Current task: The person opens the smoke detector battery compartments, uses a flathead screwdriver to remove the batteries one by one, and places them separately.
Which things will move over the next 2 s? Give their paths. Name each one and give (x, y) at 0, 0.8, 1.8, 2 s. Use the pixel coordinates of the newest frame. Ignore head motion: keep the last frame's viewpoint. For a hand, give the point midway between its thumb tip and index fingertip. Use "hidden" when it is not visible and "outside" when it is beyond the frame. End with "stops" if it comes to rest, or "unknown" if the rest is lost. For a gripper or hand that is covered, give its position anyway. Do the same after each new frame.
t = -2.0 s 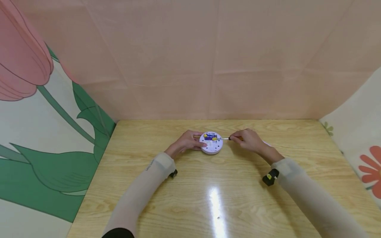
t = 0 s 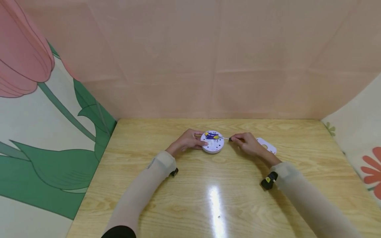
yellow-handled flathead screwdriver: (232, 139) (233, 139) (247, 127) (249, 127)
right hand: (238, 139) (239, 138) (253, 127) (255, 127)

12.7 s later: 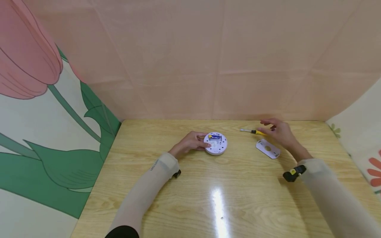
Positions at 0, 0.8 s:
right hand: (267, 125) (244, 130)

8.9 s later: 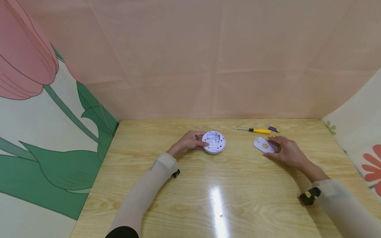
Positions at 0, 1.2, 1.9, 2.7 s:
white oval cover plate: (265, 146) (263, 145) (254, 141) (236, 139)
right hand: (273, 148) (271, 147) (263, 144) (244, 141)

